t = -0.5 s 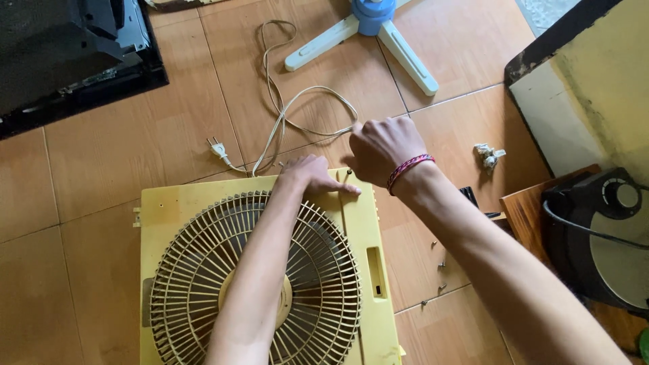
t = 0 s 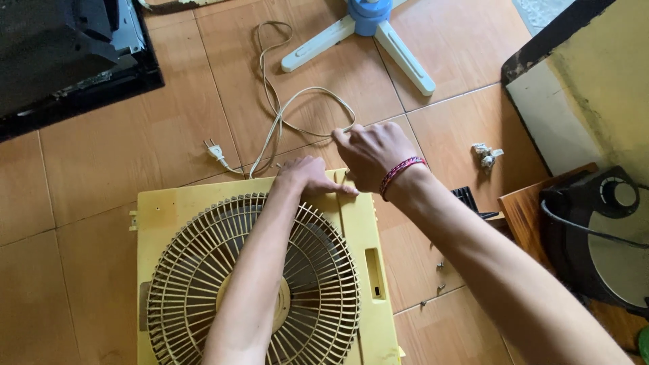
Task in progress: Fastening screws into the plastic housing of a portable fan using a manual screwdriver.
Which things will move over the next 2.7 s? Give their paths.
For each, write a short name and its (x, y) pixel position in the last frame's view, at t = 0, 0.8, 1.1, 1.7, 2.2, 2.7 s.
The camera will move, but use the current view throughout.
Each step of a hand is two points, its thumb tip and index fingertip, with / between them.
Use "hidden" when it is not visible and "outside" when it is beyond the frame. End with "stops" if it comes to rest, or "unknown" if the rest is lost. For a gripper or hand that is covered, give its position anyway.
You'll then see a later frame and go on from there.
right hand: (355, 170)/(352, 141) (356, 160)/(359, 151) (358, 166)/(357, 156) (356, 161)/(353, 156) (350, 165)/(347, 166) (346, 163)/(345, 164)

